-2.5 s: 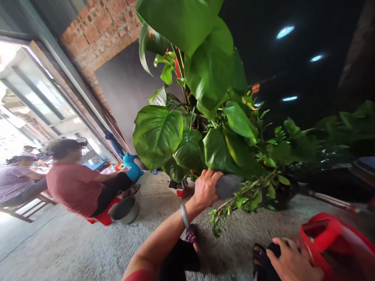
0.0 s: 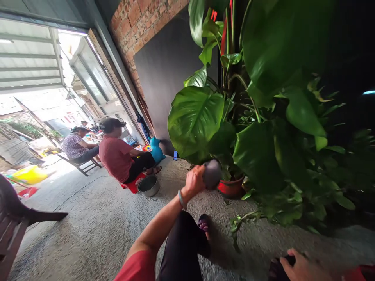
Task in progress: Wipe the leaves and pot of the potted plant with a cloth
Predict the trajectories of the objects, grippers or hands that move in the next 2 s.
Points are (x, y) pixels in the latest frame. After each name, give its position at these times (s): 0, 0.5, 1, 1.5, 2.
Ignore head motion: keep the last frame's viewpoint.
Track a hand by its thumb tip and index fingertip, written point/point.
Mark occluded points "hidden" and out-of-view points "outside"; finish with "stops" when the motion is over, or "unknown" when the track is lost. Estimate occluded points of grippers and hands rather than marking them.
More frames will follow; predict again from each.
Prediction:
gray cloth with yellow-green side: (212, 173) (216, 175) (233, 165) (238, 147) (316, 121)
left hand: (204, 182)/(207, 176) (209, 182)/(209, 178) (227, 178)/(225, 172) (228, 164)/(229, 152) (280, 148)/(286, 126)

